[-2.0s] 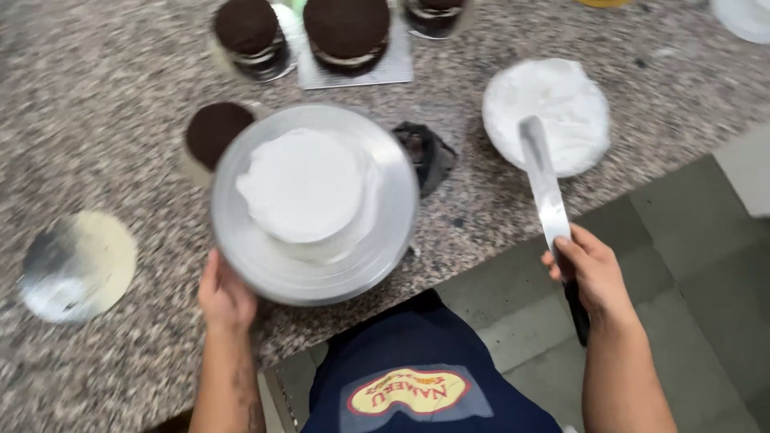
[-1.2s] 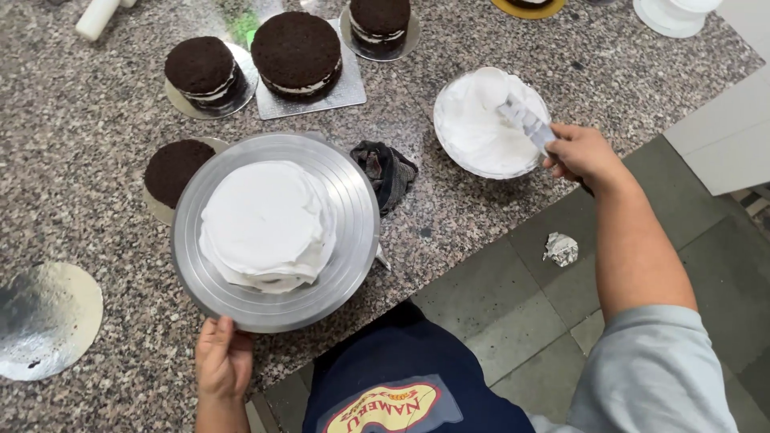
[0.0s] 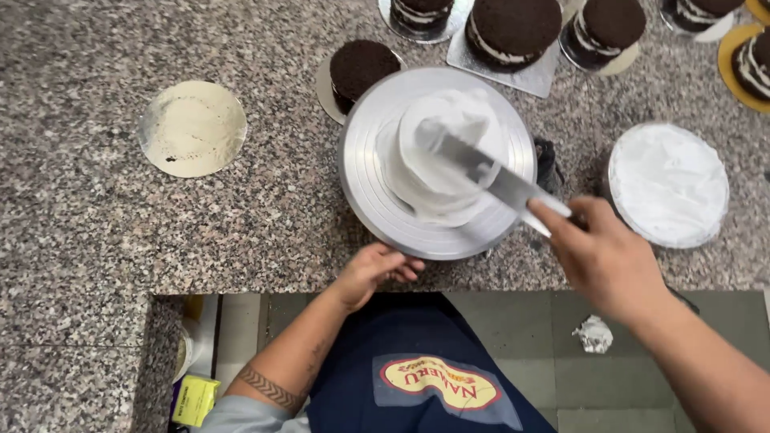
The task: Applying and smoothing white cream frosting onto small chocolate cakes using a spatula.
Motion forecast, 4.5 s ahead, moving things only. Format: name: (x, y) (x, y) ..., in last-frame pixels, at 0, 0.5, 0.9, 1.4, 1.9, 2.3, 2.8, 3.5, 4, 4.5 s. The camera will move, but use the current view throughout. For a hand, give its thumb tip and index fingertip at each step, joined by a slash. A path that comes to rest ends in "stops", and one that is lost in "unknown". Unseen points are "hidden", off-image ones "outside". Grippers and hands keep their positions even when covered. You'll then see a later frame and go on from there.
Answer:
long metal icing spatula with black handle: (541, 207) (589, 196) (551, 239) (541, 245) (547, 239) (564, 222) (548, 231) (537, 234) (510, 243) (655, 278)
round silver cake turntable: (438, 164) (442, 161) (455, 169) (449, 170) (448, 174) (445, 170) (443, 174) (442, 171) (448, 171) (441, 177)
white frosted cake: (444, 152) (451, 147) (458, 157) (460, 159) (452, 160) (453, 156) (451, 160) (448, 157) (458, 155) (444, 164)
left hand: (392, 252)/(402, 249) (364, 219)/(377, 217) (387, 229)/(400, 227) (373, 222)/(387, 220) (365, 223)/(383, 215) (367, 232)/(389, 226) (378, 260)/(388, 258) (351, 206)/(362, 203) (419, 263)/(428, 260) (413, 257)/(419, 262)
right hand: (552, 251)/(535, 209) (597, 245)/(583, 201) (567, 274)/(555, 230) (557, 285)/(544, 238) (556, 281)/(548, 239) (566, 276)/(553, 228) (557, 270)/(550, 229) (542, 274)/(536, 232) (526, 289)/(506, 242) (626, 301)/(654, 279)

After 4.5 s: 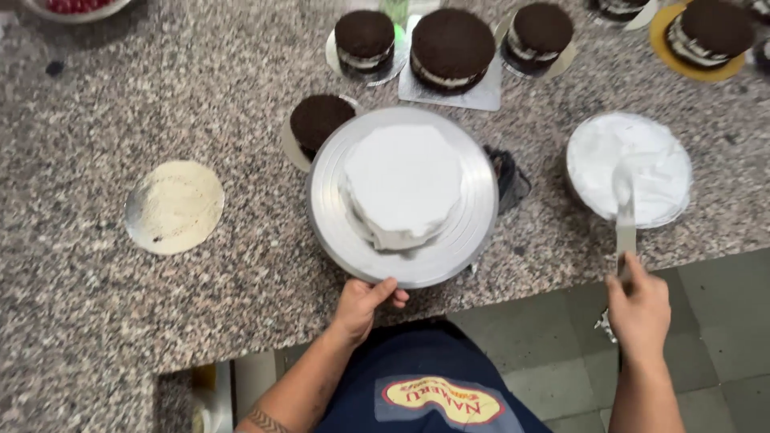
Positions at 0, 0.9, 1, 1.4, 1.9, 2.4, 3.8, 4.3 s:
long metal icing spatula with black handle: (627, 253) (588, 303) (586, 286) (499, 266) (484, 272) (477, 272) (640, 260) (669, 307)
round silver cake turntable: (403, 197) (411, 183) (417, 183) (408, 190) (407, 188) (409, 187) stops
white frosted cake: (403, 184) (413, 167) (421, 168) (411, 176) (413, 174) (415, 175) (416, 173) (410, 171)
left hand: (391, 279)/(399, 283) (389, 283)/(393, 266) (423, 341)/(438, 336) (477, 305)/(499, 275) (478, 311)/(494, 289) (473, 312)/(492, 290) (419, 276)/(419, 282) (336, 222)/(348, 218)
right hand: (606, 280)/(627, 254) (575, 326)/(580, 306) (567, 316)/(577, 289) (506, 306)/(506, 261) (488, 301)/(485, 261) (481, 303)/(479, 261) (620, 284)/(641, 260) (648, 329)/(662, 304)

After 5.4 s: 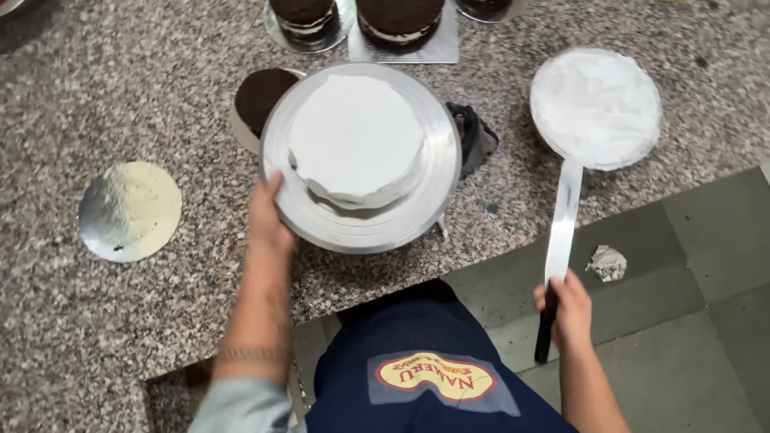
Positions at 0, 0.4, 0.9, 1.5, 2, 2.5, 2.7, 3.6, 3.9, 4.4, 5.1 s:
long metal icing spatula with black handle: (558, 255) (563, 225) (502, 193) (443, 242) (429, 249) (426, 253) (425, 253) (449, 247) (529, 184) (552, 289) (503, 216)
round silver cake turntable: (361, 158) (365, 159) (351, 163) (337, 162) (345, 163) (352, 161) (352, 160) (352, 169) (345, 159) (367, 168) (361, 171)
white frosted cake: (356, 140) (364, 142) (353, 146) (340, 147) (344, 150) (351, 149) (350, 147) (350, 153) (341, 140) (362, 155) (353, 157)
left hand: (282, 179)/(291, 167) (292, 239)/(298, 236) (441, 305)/(465, 285) (442, 316)/(463, 308) (438, 322)/(442, 308) (434, 323)/(439, 309) (434, 325)/(435, 309) (428, 318)/(452, 311) (402, 273)/(411, 276) (324, 266)/(334, 262) (260, 227)/(272, 223)
right hand: (557, 279)/(550, 266) (554, 256)/(548, 250) (504, 217)/(497, 202) (473, 240)/(435, 214) (456, 246)/(421, 217) (451, 252)/(416, 224) (450, 254)/(416, 222) (466, 251)/(439, 223) (525, 202)/(517, 199) (543, 295)/(541, 297) (504, 227)/(506, 189)

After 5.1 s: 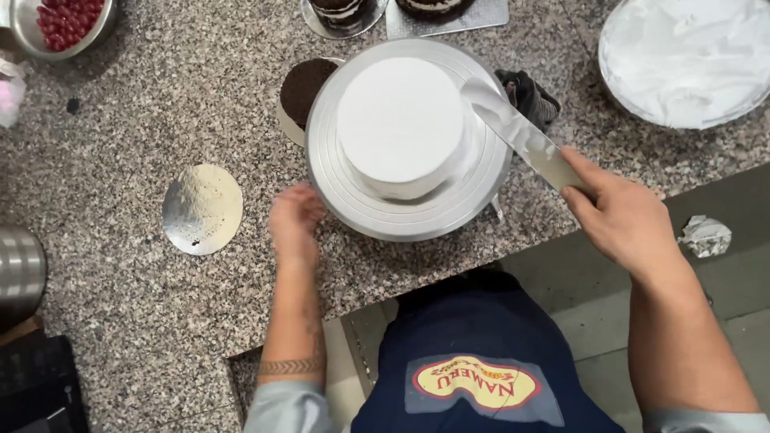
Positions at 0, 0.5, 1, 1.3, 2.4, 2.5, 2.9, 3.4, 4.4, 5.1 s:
long metal icing spatula with black handle: (565, 178) (557, 183) (748, 172) (751, 215) (448, 122) (405, 109) (312, 150) (304, 159) (344, 149) (335, 152)
round silver cake turntable: (409, 140) (404, 136) (393, 133) (392, 136) (389, 134) (388, 134) (378, 134) (381, 135) (388, 139) (389, 136)
white frosted cake: (401, 125) (392, 122) (386, 117) (389, 122) (397, 108) (396, 106) (382, 111) (387, 112) (394, 115) (395, 112)
left hand: (313, 199)/(324, 195) (441, 265)/(448, 247) (372, 231)/(379, 226) (378, 235)/(384, 222) (368, 222)/(375, 216) (375, 222)/(383, 215) (401, 225)/(416, 219) (403, 228)/(414, 217) (377, 224)/(382, 208) (396, 226)/(401, 214)
right hand: (567, 191)/(570, 148) (563, 201)/(560, 158) (721, 229)/(744, 195) (751, 266)/(764, 237) unknown

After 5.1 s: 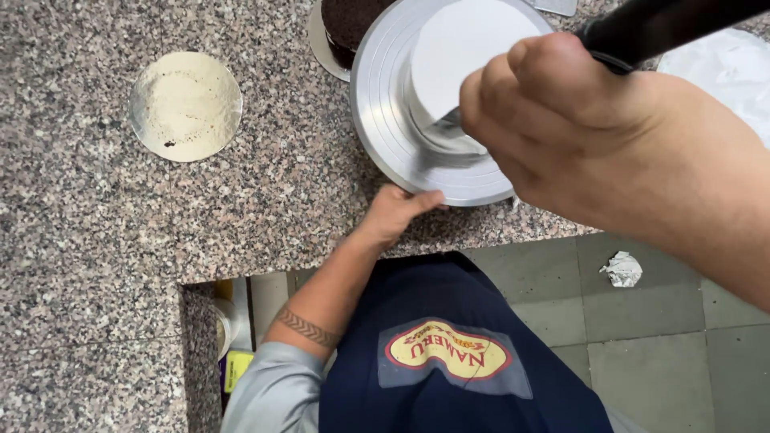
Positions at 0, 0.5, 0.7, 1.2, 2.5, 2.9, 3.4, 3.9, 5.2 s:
long metal icing spatula with black handle: (523, 84) (528, 85) (549, 91) (534, 96) (554, 95) (551, 97) (560, 93) (618, 118) (678, 227)
white frosted cake: (476, 73) (471, 76) (475, 80) (475, 83) (481, 83) (477, 82) (480, 83) (469, 82) (466, 87)
left hand: (436, 194)/(438, 183) (424, 189)/(426, 172) (391, 167)/(396, 166) (429, 196)/(431, 181) (362, 138)/(379, 145) (354, 133)/(375, 127) (393, 161)/(409, 156) (348, 117)/(370, 106) (483, 272)/(498, 238)
right hand: (561, 94)/(580, 81) (575, 85)/(576, 73) (592, 86)/(584, 80) (564, 99)/(584, 89) (601, 83)/(600, 75) (599, 93)/(601, 80) (594, 102)/(601, 78) (662, 144)/(624, 127) (672, 243)/(697, 214)

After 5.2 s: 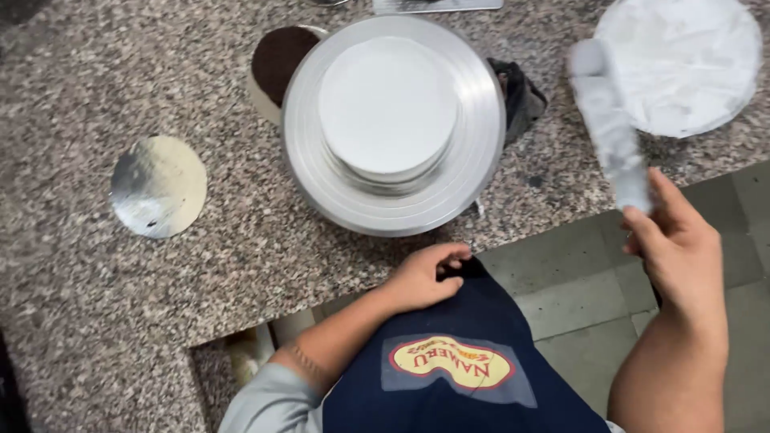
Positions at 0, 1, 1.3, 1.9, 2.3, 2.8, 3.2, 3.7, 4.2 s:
long metal icing spatula with black handle: (632, 192) (535, 179) (536, 180) (622, 168) (676, 195) (689, 233) (637, 228) (535, 208) (497, 215)
round silver cake turntable: (393, 125) (390, 128) (390, 130) (385, 133) (389, 127) (382, 124) (386, 118) (384, 131) (378, 130)
left hand: (457, 281)/(463, 244) (430, 266)/(436, 243) (284, 207)/(299, 201) (378, 230)/(387, 221) (400, 224)/(407, 215) (316, 185)/(328, 171) (309, 162)/(316, 144) (489, 261)/(511, 235) (499, 265)/(518, 244)
right hand: (628, 212)/(649, 174) (532, 195)/(540, 152) (536, 193)/(541, 152) (623, 193)/(647, 154) (667, 206)/(689, 185) (692, 277)/(695, 241) (627, 250)/(622, 251) (543, 261)/(549, 205) (508, 263)/(507, 213)

